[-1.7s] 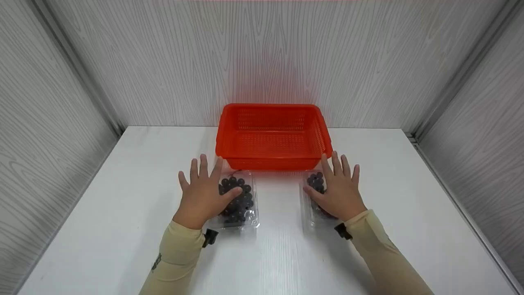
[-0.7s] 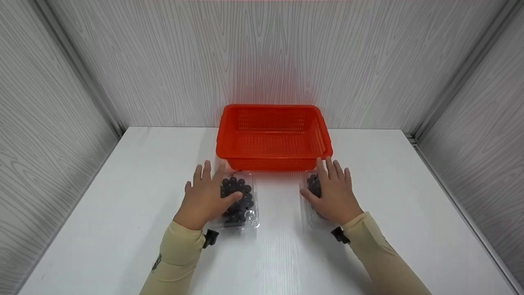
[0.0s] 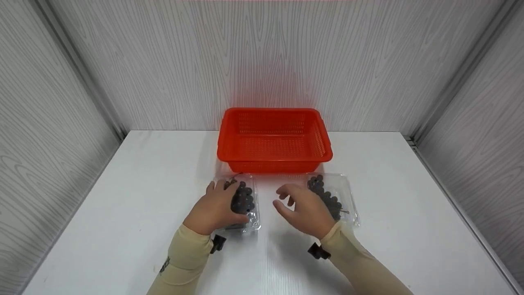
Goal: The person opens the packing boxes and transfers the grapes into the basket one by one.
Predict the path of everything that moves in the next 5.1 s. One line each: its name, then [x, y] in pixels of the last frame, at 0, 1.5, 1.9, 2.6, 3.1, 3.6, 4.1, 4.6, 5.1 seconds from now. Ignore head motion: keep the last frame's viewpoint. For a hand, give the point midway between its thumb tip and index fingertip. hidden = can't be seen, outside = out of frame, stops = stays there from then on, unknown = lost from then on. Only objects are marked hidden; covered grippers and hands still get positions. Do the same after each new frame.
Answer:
clear plastic clamshell box: [235, 203] [241, 203] [242, 203] [245, 202] stops
bunch of dark grapes: [238, 203] [245, 202] [245, 202] [247, 202] stops
left hand: [243, 195] [251, 203] [251, 204] stops
right hand: [272, 195] [262, 217] [258, 218] [262, 219] stops

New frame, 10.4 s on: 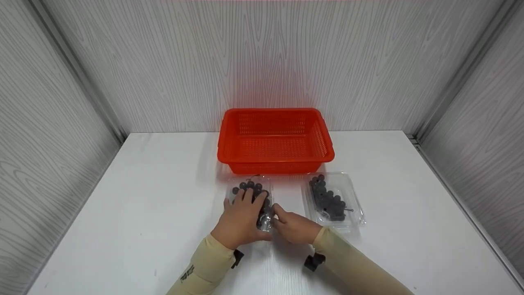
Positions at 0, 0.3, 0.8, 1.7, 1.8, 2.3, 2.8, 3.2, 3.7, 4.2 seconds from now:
left hand: [265, 210] [265, 207] [265, 205] [263, 203] [263, 203] [262, 199] [258, 194] [257, 191] [264, 204] [265, 202]

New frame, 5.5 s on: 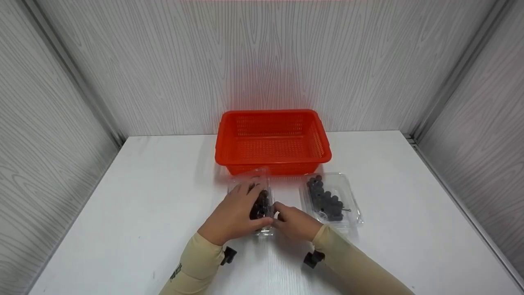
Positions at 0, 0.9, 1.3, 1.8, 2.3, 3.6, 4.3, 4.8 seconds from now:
clear plastic clamshell box: [250, 204] [249, 204] [247, 204] [246, 204] [242, 205] stops
left hand: [268, 197] [265, 208] [257, 205] [240, 197] [212, 182] [223, 196] [227, 204] [231, 211]

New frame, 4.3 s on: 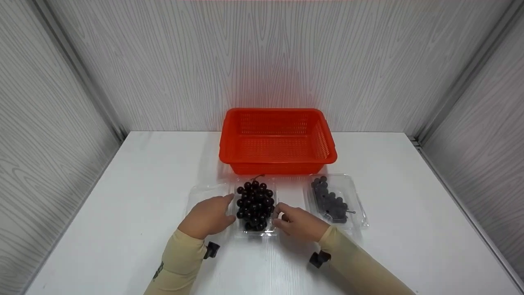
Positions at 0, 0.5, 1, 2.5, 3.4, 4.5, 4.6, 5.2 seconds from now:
left hand: [230, 203] [235, 210] [236, 209] [241, 206] stops
right hand: [269, 218] [270, 219] [269, 218] [269, 218] [271, 214] [263, 199] [263, 199] [256, 195]

